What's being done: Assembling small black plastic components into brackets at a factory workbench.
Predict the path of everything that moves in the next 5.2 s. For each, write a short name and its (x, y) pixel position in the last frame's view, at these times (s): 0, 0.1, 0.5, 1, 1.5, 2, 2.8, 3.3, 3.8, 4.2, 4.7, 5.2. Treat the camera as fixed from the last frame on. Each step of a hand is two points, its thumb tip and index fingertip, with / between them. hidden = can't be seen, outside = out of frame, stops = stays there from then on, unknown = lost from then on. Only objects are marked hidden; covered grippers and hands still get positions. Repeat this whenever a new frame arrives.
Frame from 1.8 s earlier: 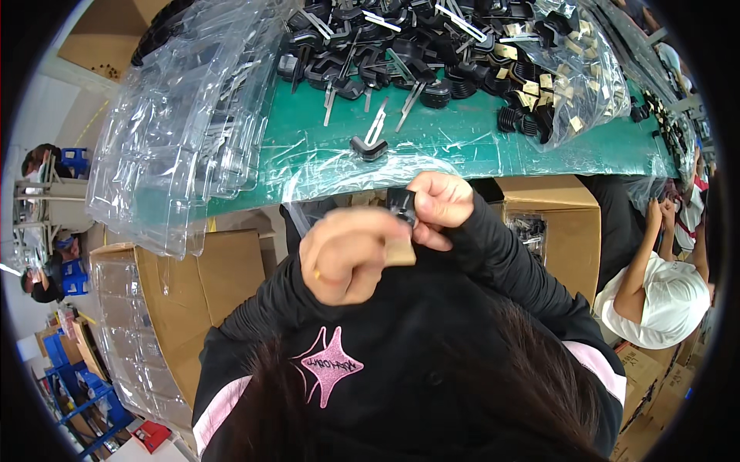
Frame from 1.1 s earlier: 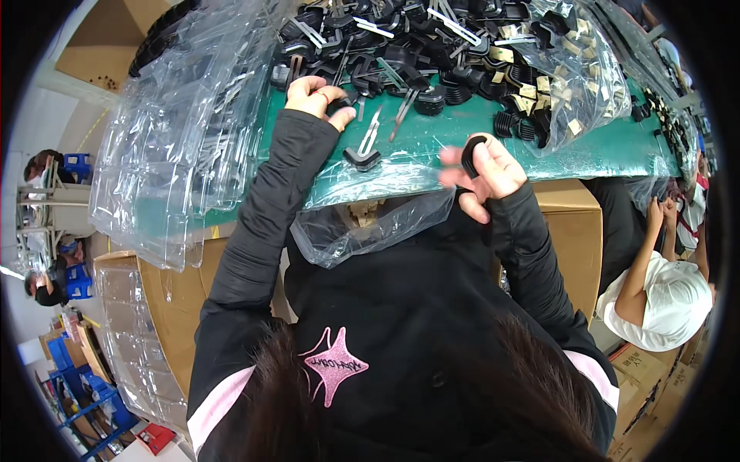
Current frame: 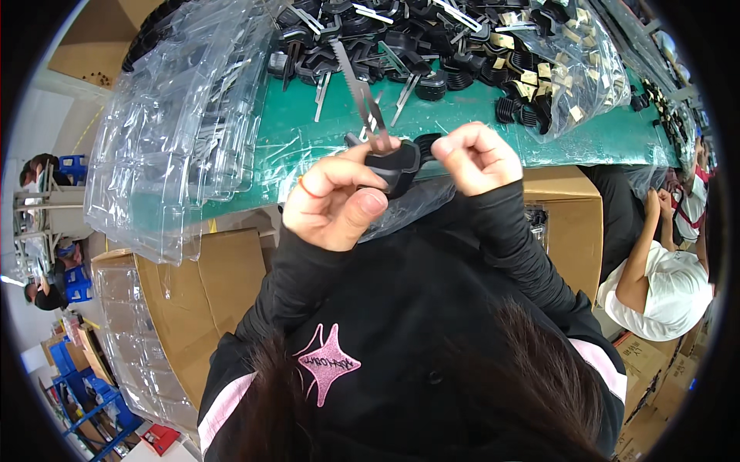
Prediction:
black corner bracket with metal stem (1): (355, 141) (355, 141) (355, 141) (355, 141) (355, 141) (355, 141) (355, 141) (355, 141) (355, 141) (355, 141) (355, 141) (373, 152)
black corner bracket with metal stem (2): (391, 162) (366, 155) (380, 170) (381, 174) (381, 179) (379, 184) (349, 187) (368, 184) (371, 184) (375, 200) (376, 115) (383, 148)
ribbed black rubber pad (1): (428, 147) (448, 138) (402, 170) (394, 178) (392, 182) (386, 190) (367, 184) (375, 175) (382, 177) (381, 148) (380, 121) hidden
left hand: (377, 202)/(374, 180) (380, 204)/(356, 175) (395, 209)/(329, 154) unknown
right hand: (437, 147)/(443, 146) (459, 129)/(459, 139) (420, 156)/(435, 167) (410, 164)/(428, 169) (407, 165)/(430, 174) (403, 171)/(424, 177) (399, 190)/(385, 166) (390, 178)/(410, 175) (379, 180)/(405, 176) (386, 208)/(392, 194) (392, 134)/(390, 118) (409, 170)/(403, 147)

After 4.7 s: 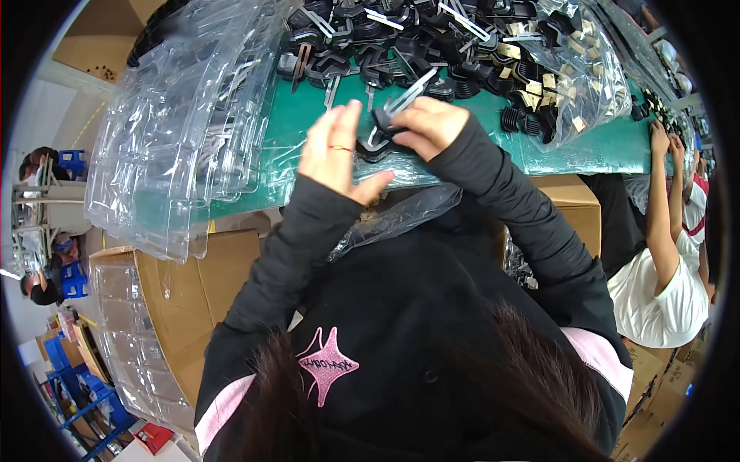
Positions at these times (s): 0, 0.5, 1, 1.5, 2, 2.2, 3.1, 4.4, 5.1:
black corner bracket with metal stem (1): (372, 148) (383, 159) (377, 149) stops
black corner bracket with metal stem (2): (388, 121) (395, 153) (389, 143) stops
black corner bracket with metal stem (3): (328, 67) (328, 67) (328, 67) (328, 67) (328, 67) (328, 67) (328, 67) (334, 60) (312, 117)
ribbed black rubber pad (2): (511, 119) (511, 119) (515, 102) (428, 144) (414, 191) (412, 183) (423, 191) (489, 161) (472, 155)
tan backing paper (2): hidden hidden hidden (430, 150) (414, 191) (414, 186) (423, 195) hidden hidden
left hand: (383, 174)/(353, 104) (375, 173)/(384, 136) (344, 208)/(339, 165) (339, 335)/(197, 169) (396, 192)/(404, 167) (391, 186)/(394, 163) (414, 199)/(403, 191) (328, 68)/(335, 50) (298, 119)/(308, 94)
right hand: (401, 140)/(400, 124) (417, 177)/(411, 154) (509, 116)/(516, 110) (445, 153)/(425, 136) (418, 218)/(416, 199) (417, 202)/(412, 181) (424, 205)/(429, 188) (491, 147)/(478, 143) (476, 153)/(484, 142)

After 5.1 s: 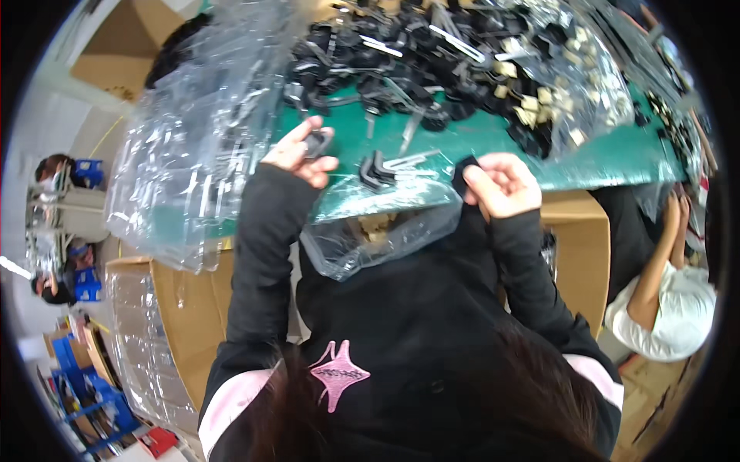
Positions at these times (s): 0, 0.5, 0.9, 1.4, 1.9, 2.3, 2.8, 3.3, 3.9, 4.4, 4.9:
black corner bracket with metal stem (3): (317, 142) (370, 188) (389, 202) (395, 202) (394, 202) (393, 203) (393, 211) (406, 225) (399, 214) (396, 171) (395, 172)
ribbed black rubber pad (2): (464, 176) (461, 181) (411, 200) (404, 202) (400, 203) (398, 206) (395, 215) (402, 230) hidden hidden hidden
left hand: (303, 145)/(312, 121) (382, 219)/(352, 164) (398, 226)/(378, 180) (406, 225)/(383, 182) (407, 228)/(384, 182) (406, 228)/(383, 184) (406, 229)/(385, 192) (405, 245)/(394, 212) (396, 216)/(399, 218) (391, 201)/(397, 146) (392, 197)/(393, 141)
right hand: (469, 174)/(477, 162) (469, 170)/(465, 181) (430, 188)/(438, 189) (425, 186)/(434, 188) (421, 190)/(432, 192) (419, 194)/(430, 199) (423, 202)/(436, 212) (420, 227)/(436, 226) (413, 255)/(410, 226) (404, 188)/(405, 174) (518, 136)/(523, 127)

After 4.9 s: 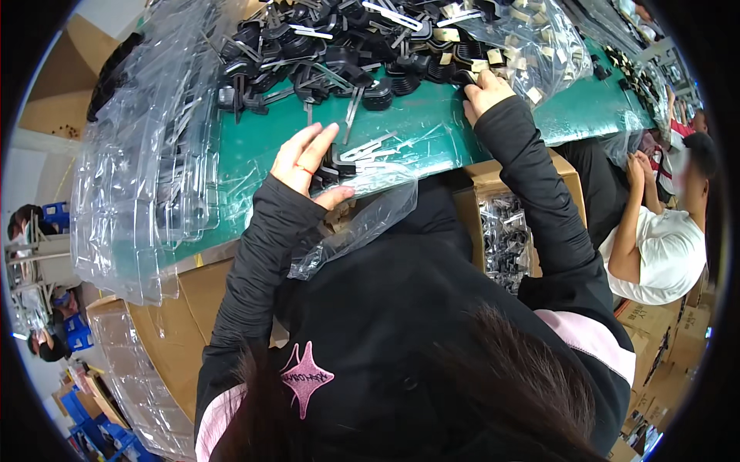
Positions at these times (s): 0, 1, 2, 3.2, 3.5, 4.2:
black corner bracket with metal stem (4): (257, 104) (257, 104) (257, 104) (242, 153) (245, 156) (337, 195)
ribbed black rubber pad (3): (465, 79) (349, 182) (385, 147) (441, 150) (436, 143) (398, 177)
tan backing paper (3): hidden (355, 195) (368, 256) hidden hidden hidden
left hand: (341, 188)/(331, 130) (348, 198)/(329, 194) (346, 262)/(346, 256) (225, 160)/(246, 148) (232, 178)/(246, 158) (350, 216)/(303, 191)
right hand: (468, 102)/(473, 93) (368, 201)/(358, 183) (407, 136)/(383, 153) (440, 145)/(425, 131) (434, 138)/(428, 130) (408, 164)/(409, 174)

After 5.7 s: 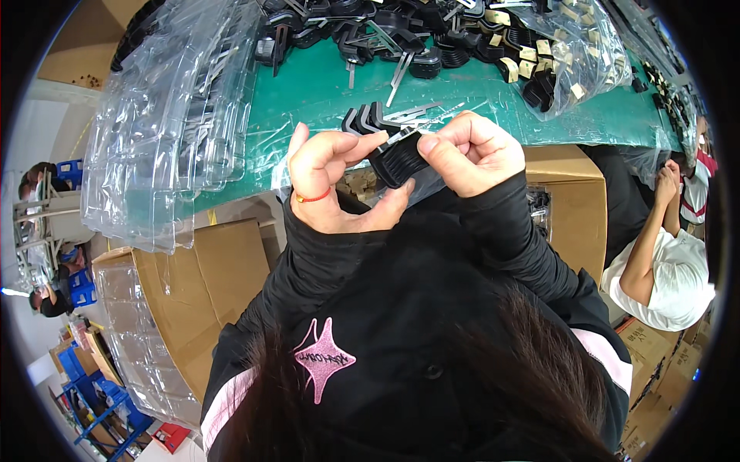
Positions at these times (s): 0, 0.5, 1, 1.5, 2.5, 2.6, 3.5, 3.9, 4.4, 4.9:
black corner bracket with metal stem (4): (395, 158) (396, 159) (395, 164) (400, 176) (419, 102) (396, 119) hidden hidden hidden hidden
ribbed black rubber pad (3): (402, 162) (400, 164) (397, 169) (394, 189) hidden hidden hidden hidden hidden hidden
ribbed black rubber pad (4): hidden hidden hidden hidden hidden hidden (426, 128) (393, 163) (376, 170) (361, 173)
left hand: (402, 184)/(349, 138) (404, 187)/(352, 142) (406, 191)/(352, 148) (400, 200)/(369, 170) (377, 149)/(359, 87) (383, 155)/(387, 102) (408, 171)/(421, 146) (379, 172)/(359, 161) (370, 176)/(350, 166) (348, 189)/(326, 182)
right hand: (423, 143)/(432, 145) (419, 146)/(435, 155) (418, 153)/(438, 160) (419, 169)/(432, 166) (420, 125)/(426, 111) (409, 131)/(413, 119) (437, 149)/(441, 129) (413, 197)/(416, 175) (399, 197)/(400, 177) (390, 206)/(384, 187)

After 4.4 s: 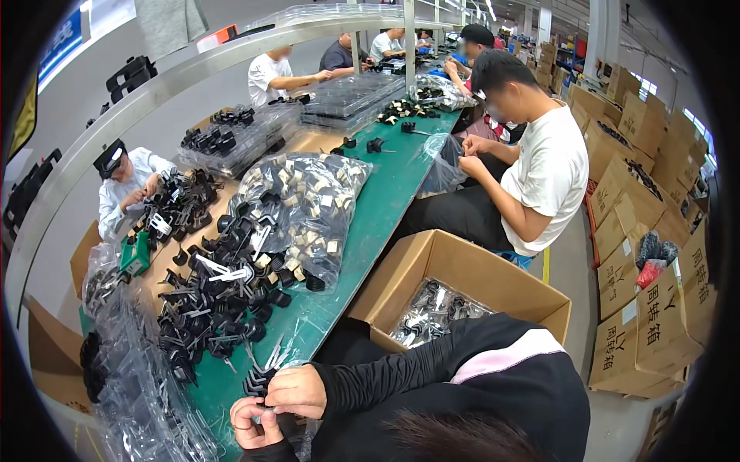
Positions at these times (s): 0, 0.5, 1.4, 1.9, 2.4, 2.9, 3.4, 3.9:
black corner bracket with metal stem (5): hidden hidden (184, 364) (187, 346) (193, 373) (261, 399) (251, 402) (250, 402)
ribbed black rubber pad (4): (265, 407) (261, 412) (282, 356) (293, 354) (286, 357) (282, 376) (268, 385) (266, 397)
left hand: (268, 410)/(258, 412) (268, 422)/(256, 425) (304, 432)/(300, 419) (193, 341)/(189, 341) (187, 385)/(188, 378) (290, 409)/(278, 407) (280, 406)/(234, 409) (285, 406)/(236, 410)
right hand: (280, 411)/(270, 403) (280, 417)/(267, 412) (274, 342)/(272, 355) (288, 348)/(280, 347) (286, 353)/(282, 344) (278, 377)/(281, 372) (268, 373)/(276, 373) (264, 382)/(273, 380)

